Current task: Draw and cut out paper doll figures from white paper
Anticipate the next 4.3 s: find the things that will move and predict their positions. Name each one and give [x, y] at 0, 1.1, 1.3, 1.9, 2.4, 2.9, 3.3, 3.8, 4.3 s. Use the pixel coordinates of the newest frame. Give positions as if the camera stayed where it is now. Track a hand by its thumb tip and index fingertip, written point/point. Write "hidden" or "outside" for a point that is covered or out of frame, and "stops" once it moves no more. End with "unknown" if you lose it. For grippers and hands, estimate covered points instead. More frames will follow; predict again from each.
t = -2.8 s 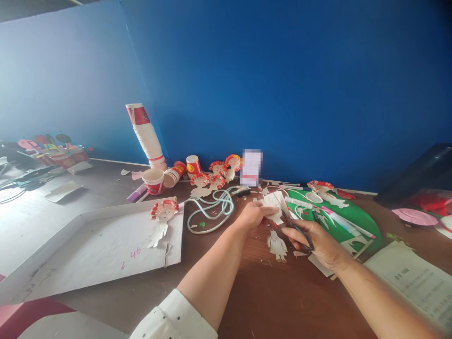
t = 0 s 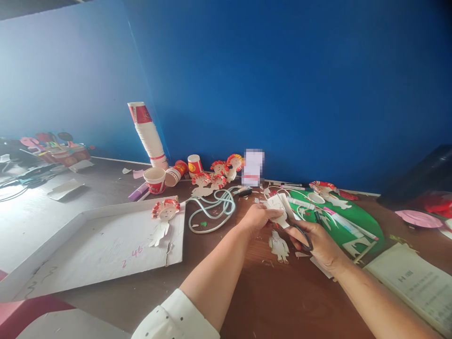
white paper doll cutout: [278, 208] [283, 213] [284, 213] [290, 213] [291, 212] stops
right hand: [285, 225]/[288, 238] [286, 226]/[291, 239] [285, 226]/[293, 240] [286, 227]/[294, 242] [287, 226]/[294, 241] [288, 225]/[298, 242] [287, 226]/[297, 241] [287, 225]/[298, 242] [287, 224]/[300, 244]

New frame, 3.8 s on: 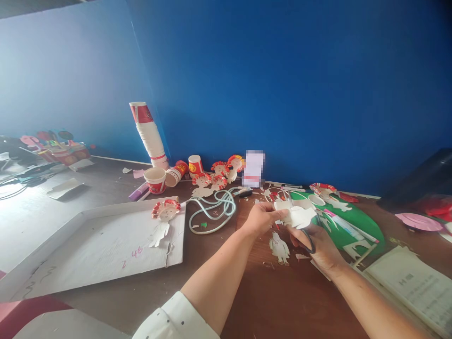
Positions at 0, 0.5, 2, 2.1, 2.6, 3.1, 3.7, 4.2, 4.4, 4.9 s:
white paper doll cutout: [295, 215] [294, 214] [294, 216] [293, 216] [294, 216] [294, 214] [276, 207] stops
black-handled scissors: [304, 234] [304, 234] [305, 234] [305, 234] [305, 235] [303, 233] [302, 219] [297, 228] stops
left hand: [290, 211]/[284, 215] [290, 211]/[285, 215] [292, 215]/[283, 213] [292, 215]/[283, 214] [292, 215]/[285, 214] [293, 217]/[288, 215] [276, 204]/[272, 203] [279, 205]/[277, 204] [280, 208]/[278, 205] [284, 211]/[278, 206]
right hand: [288, 227]/[299, 244] [288, 226]/[301, 246] [288, 229]/[300, 247] [288, 230]/[301, 247] [287, 230]/[303, 247] [286, 228]/[300, 246] [296, 219]/[290, 217] [285, 229]/[277, 224] [285, 229]/[275, 223] [283, 230]/[278, 230]

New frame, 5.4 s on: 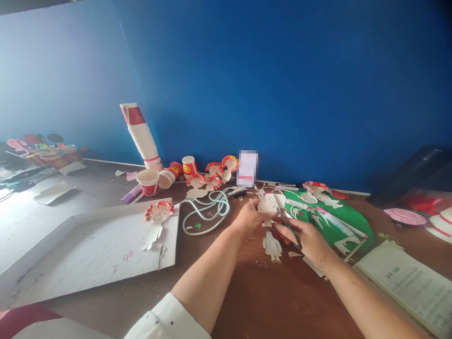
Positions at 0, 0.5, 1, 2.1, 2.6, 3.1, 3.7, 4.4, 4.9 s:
left hand: [277, 213]/[272, 205] [275, 209]/[272, 211] [276, 210]/[273, 212] [276, 210]/[272, 211] [275, 209]/[273, 212] [275, 210]/[271, 211] [274, 209]/[269, 212] [273, 212]/[265, 214] [271, 210]/[262, 215]
right hand: [276, 225]/[273, 227] [276, 227]/[272, 227] [276, 224]/[275, 233] [277, 224]/[280, 235] [277, 224]/[281, 236] [277, 225]/[281, 237] [276, 225]/[277, 233] stops

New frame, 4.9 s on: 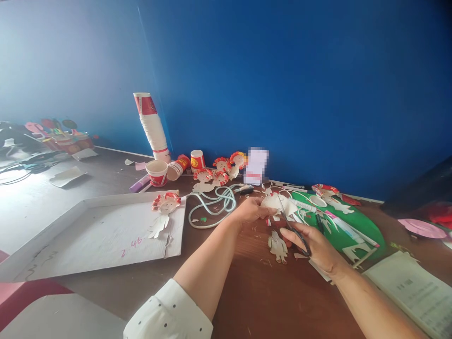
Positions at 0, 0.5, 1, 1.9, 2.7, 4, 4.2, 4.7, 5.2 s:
right hand: [281, 229]/[282, 237] [282, 230]/[276, 227] [281, 230]/[283, 239] [282, 231]/[281, 238] [282, 228]/[284, 238] [281, 227]/[290, 242] [281, 227]/[287, 241] [281, 225]/[284, 238] [281, 226]/[289, 241]

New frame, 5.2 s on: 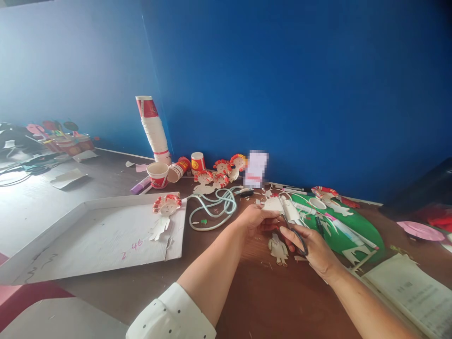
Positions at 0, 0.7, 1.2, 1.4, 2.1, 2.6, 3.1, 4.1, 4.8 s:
black-handled scissors: [291, 227] [292, 227] [292, 230] [292, 230] [292, 231] [292, 229] [297, 227] stops
left hand: [281, 212]/[277, 211] [281, 212]/[277, 211] [277, 205]/[273, 208] [277, 206]/[272, 209] [277, 207]/[272, 210] [278, 207]/[274, 209] [283, 210]/[279, 211] [288, 217]/[282, 220] [288, 219]/[282, 222]
right hand: [282, 228]/[289, 243] [282, 228]/[289, 243] [282, 230]/[277, 233] [281, 230]/[277, 232] [281, 231]/[279, 236] [282, 228]/[282, 235] [286, 225]/[291, 240] [289, 226]/[297, 244] [289, 225]/[296, 245]

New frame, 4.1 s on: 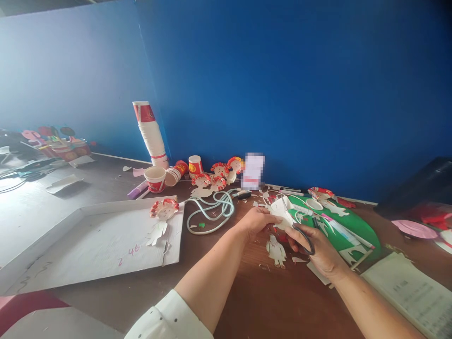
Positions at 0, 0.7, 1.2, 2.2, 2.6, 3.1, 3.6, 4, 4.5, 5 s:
white paper doll cutout: [282, 213] [281, 210] [281, 210] [279, 211] [276, 210] [267, 201] [273, 204] [289, 215] [288, 214] [273, 201]
black-handled scissors: [298, 230] [296, 229] [294, 229] [293, 230] [291, 228] [292, 224] [309, 218] [311, 218] [309, 218] [297, 222]
left hand: [284, 218]/[279, 221] [285, 221]/[279, 224] [284, 220]/[278, 224] [285, 219]/[276, 223] [281, 213]/[276, 215] [272, 205]/[270, 205] [277, 211]/[275, 209] [295, 226]/[286, 224] [289, 221]/[284, 221] [275, 206]/[272, 204]
right hand: [286, 227]/[294, 245] [286, 226]/[294, 246] [283, 226]/[292, 245] [280, 228]/[287, 242] [279, 229]/[283, 236] [284, 225]/[278, 225] [293, 219]/[291, 212] [293, 220]/[297, 221] [293, 220]/[295, 219] [289, 220]/[284, 225]

